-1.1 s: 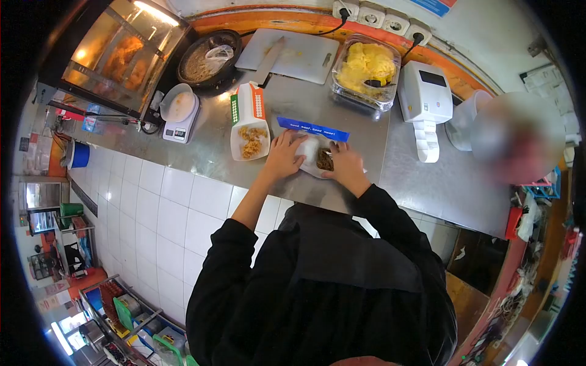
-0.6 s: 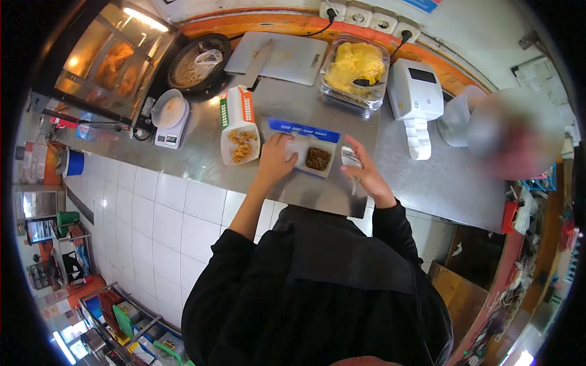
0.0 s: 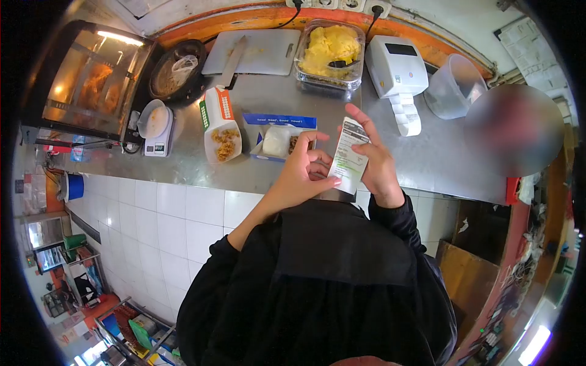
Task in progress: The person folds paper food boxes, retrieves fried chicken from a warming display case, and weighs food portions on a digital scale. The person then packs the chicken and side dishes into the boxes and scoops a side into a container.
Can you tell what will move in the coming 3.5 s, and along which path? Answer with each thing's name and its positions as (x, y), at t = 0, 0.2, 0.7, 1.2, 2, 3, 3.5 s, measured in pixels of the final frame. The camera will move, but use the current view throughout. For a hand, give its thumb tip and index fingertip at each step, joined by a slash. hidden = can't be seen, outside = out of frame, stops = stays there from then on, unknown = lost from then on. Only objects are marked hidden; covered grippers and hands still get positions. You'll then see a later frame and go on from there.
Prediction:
white printed order slip: (349, 156) (349, 156) (318, 137) (292, 35) (299, 48) (298, 49) (244, 38)
black serving spoon: (342, 64) (342, 64) (342, 64) (336, 68) (325, 67) (343, 72) (366, 69)
left hand: (339, 184)/(326, 140) (337, 184)/(324, 140) (315, 158)/(306, 134) (294, 64)/(292, 42) (316, 78)/(304, 52) (328, 73)/(308, 50) (259, 50)/(246, 36)
right hand: (357, 149)/(349, 109) (360, 146)/(350, 106) (333, 114)/(320, 93) (337, 69)/(340, 66) (327, 70)/(325, 66) (342, 66)/(347, 72) (373, 67)/(379, 80)

